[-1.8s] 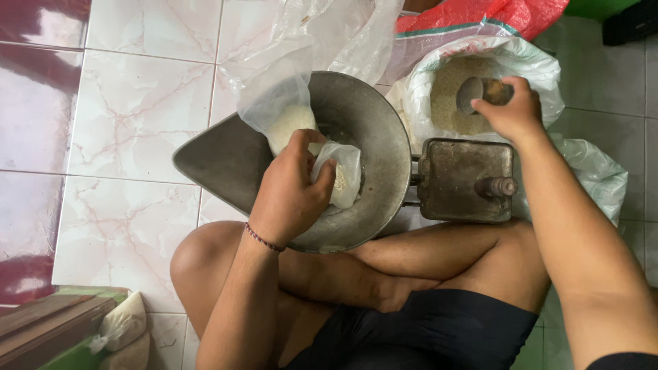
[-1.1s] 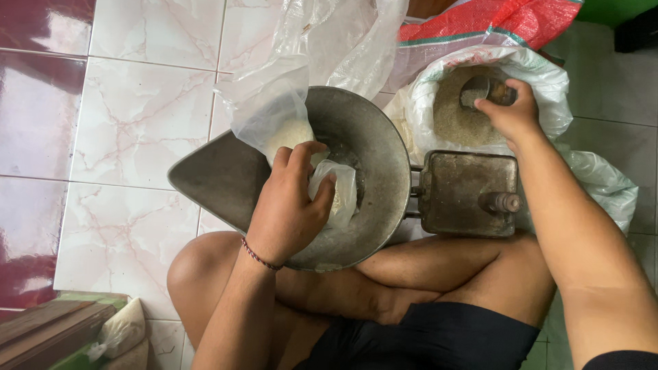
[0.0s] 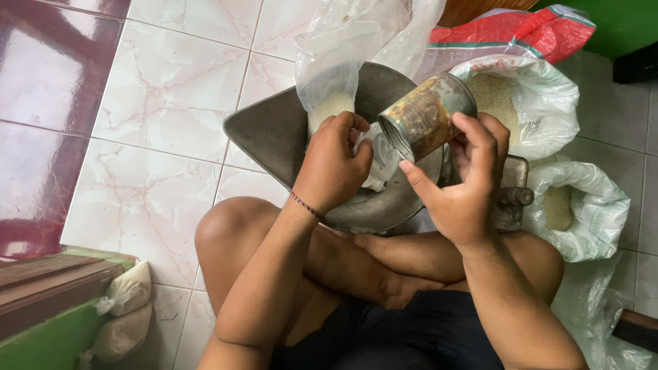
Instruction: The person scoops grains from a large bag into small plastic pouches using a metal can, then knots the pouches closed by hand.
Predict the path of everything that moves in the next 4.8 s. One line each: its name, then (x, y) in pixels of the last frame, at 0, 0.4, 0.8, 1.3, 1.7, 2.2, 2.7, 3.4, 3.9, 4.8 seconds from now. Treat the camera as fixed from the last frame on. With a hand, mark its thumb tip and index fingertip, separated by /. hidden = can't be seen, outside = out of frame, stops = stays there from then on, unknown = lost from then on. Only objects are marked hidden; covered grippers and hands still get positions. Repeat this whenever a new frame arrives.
rusty metal can: (427, 116) (417, 118) (483, 95) (512, 99) (476, 112) (541, 98) (435, 111) (499, 83) (510, 100) (487, 104)
right hand: (406, 162)/(455, 119) (402, 162)/(448, 117) (527, 112)/(481, 105) (500, 106)/(532, 89) (471, 123)/(488, 99) (556, 108)/(544, 109) (423, 162)/(471, 110) (546, 97)/(498, 91) (496, 109)/(528, 90) (489, 107)/(508, 101)

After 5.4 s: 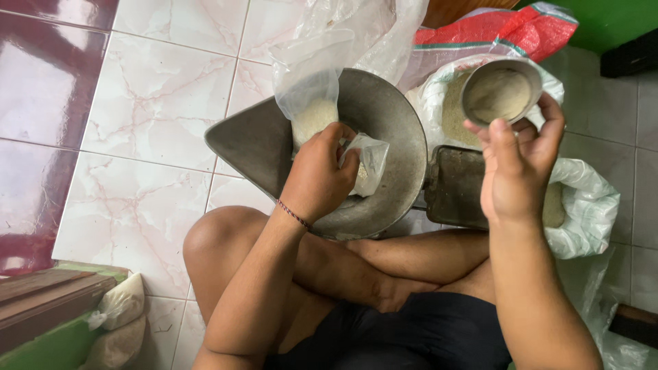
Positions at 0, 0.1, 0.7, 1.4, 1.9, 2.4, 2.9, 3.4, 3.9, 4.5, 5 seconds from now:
rusty metal can: (501, 94) (467, 107) (431, 113) (467, 111) (470, 107) (526, 112) (439, 138) (409, 134) (406, 132) (387, 141) (408, 136)
small clear plastic pouch of grains: (367, 165) (367, 167) (367, 169) (365, 166) (365, 163) (364, 168) (366, 171) (365, 175) (366, 176) (358, 186) (365, 175)
right hand: (498, 125)/(534, 98) (461, 144)/(512, 105) (438, 145)/(471, 109) (459, 121)/(481, 96) (468, 111)/(489, 97) (556, 120)/(537, 117) (448, 165)/(481, 128) (393, 166)/(446, 125) (385, 168)/(436, 126) (374, 180)/(416, 136) (398, 169)/(447, 127)

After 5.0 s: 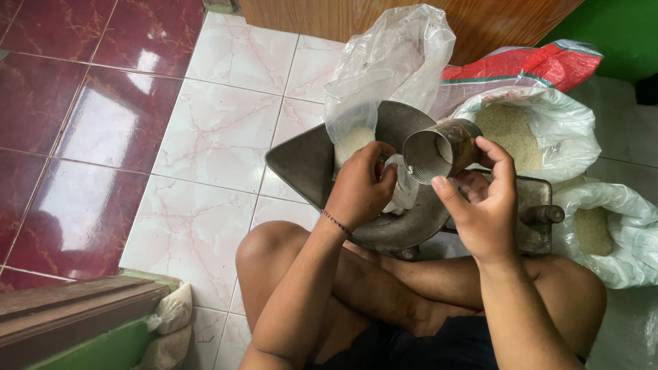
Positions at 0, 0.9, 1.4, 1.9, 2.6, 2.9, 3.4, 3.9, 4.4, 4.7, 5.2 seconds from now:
rusty metal can: (442, 150) (516, 170) (500, 176) (489, 181) (494, 185) (497, 189) stops
left hand: (393, 169)/(393, 155) (389, 170)/(402, 162) (391, 168)/(397, 158) (390, 168)/(397, 165) (390, 171)/(390, 169) (385, 171)/(387, 167) stops
right hand: (434, 179)/(478, 141) (528, 186)/(539, 176) (513, 189)/(525, 181) (500, 192)/(512, 184) (510, 195)/(515, 191) (518, 201)/(513, 196) stops

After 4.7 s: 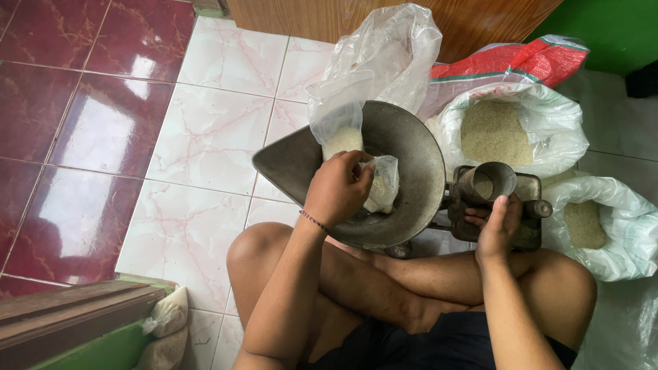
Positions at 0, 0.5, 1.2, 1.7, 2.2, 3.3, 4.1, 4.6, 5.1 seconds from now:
rusty metal can: (488, 183) (488, 184) (487, 184) (487, 183) (500, 137) (493, 126) (453, 134) (406, 152) (440, 139)
left hand: (370, 170)/(370, 162) (371, 168)/(370, 161) (372, 169)/(371, 161) (373, 170)/(372, 158) (374, 168)/(386, 155) (377, 161)/(388, 150) (373, 162)/(382, 151) (372, 159)/(378, 141) (374, 163)/(379, 148)
right hand: (505, 195)/(501, 192) (506, 196)/(502, 191) (505, 196)/(502, 191) (505, 193)/(500, 192) (495, 140)/(523, 136) (491, 130)/(516, 122) (457, 161)/(493, 127) (392, 189)/(423, 155) (466, 155)/(454, 145)

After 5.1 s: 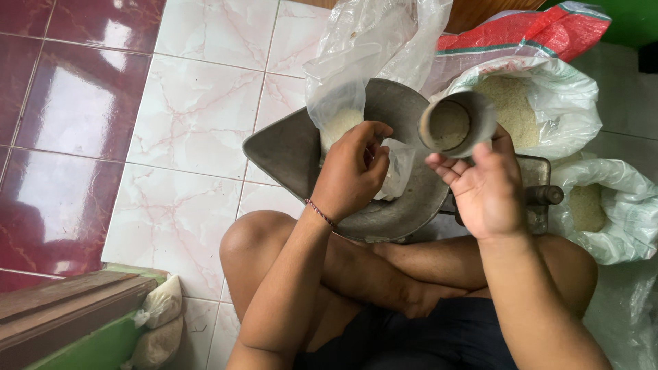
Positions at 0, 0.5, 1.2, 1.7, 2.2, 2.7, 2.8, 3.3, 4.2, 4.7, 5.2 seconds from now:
rusty metal can: (456, 124) (524, 93) (496, 111) (500, 119) (414, 150) (454, 128) (479, 117) (503, 106) (518, 93) (451, 141) (420, 140)
small clear plastic pouch of grains: (396, 170) (397, 168) (390, 174) (396, 172) (388, 189) (392, 170) (393, 170) (391, 174) (384, 171) (390, 168) (389, 178)
left hand: (383, 151)/(389, 134) (393, 168)/(390, 134) (376, 169)/(378, 136) (378, 164)/(383, 142) (377, 167)/(382, 140) (377, 167)/(382, 140) (377, 167)/(382, 140) (376, 173)/(383, 141) (380, 173)/(355, 145) (378, 160)/(368, 155) (372, 155)/(368, 161)
right hand: (486, 144)/(471, 131) (521, 99)/(549, 91) (494, 116)/(521, 104) (515, 140)/(526, 116) (403, 191)/(434, 155) (489, 148)/(469, 136) (525, 135)/(488, 131) (486, 115)/(512, 101) (539, 102)/(543, 102) (449, 184)/(487, 144) (412, 181)/(441, 156)

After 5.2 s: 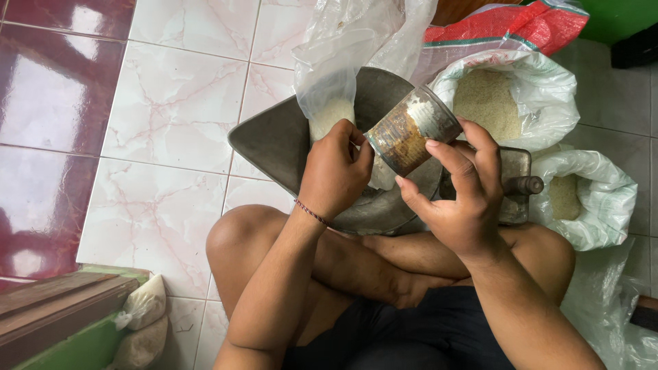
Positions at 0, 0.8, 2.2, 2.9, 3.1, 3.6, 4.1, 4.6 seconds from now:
rusty metal can: (412, 131) (487, 103) (467, 110) (454, 126) (432, 139) (404, 151) (413, 142) (523, 95)
small clear plastic pouch of grains: (380, 170) (380, 166) (374, 178) (372, 176) (370, 179) (366, 187) (370, 185) (372, 177)
left hand: (363, 147)/(359, 153) (370, 174)/(371, 153) (370, 167)/(361, 155) (364, 155)/(363, 158) (363, 154)/(365, 157) (353, 158)/(364, 156) (362, 155)/(363, 153) (364, 158)/(361, 148)
right hand: (404, 172)/(434, 146) (506, 123)/(513, 109) (472, 106)/(488, 103) (460, 164)/(495, 126) (423, 187)/(466, 147) (389, 192)/(429, 171) (399, 188)/(446, 155) (536, 119)/(555, 105)

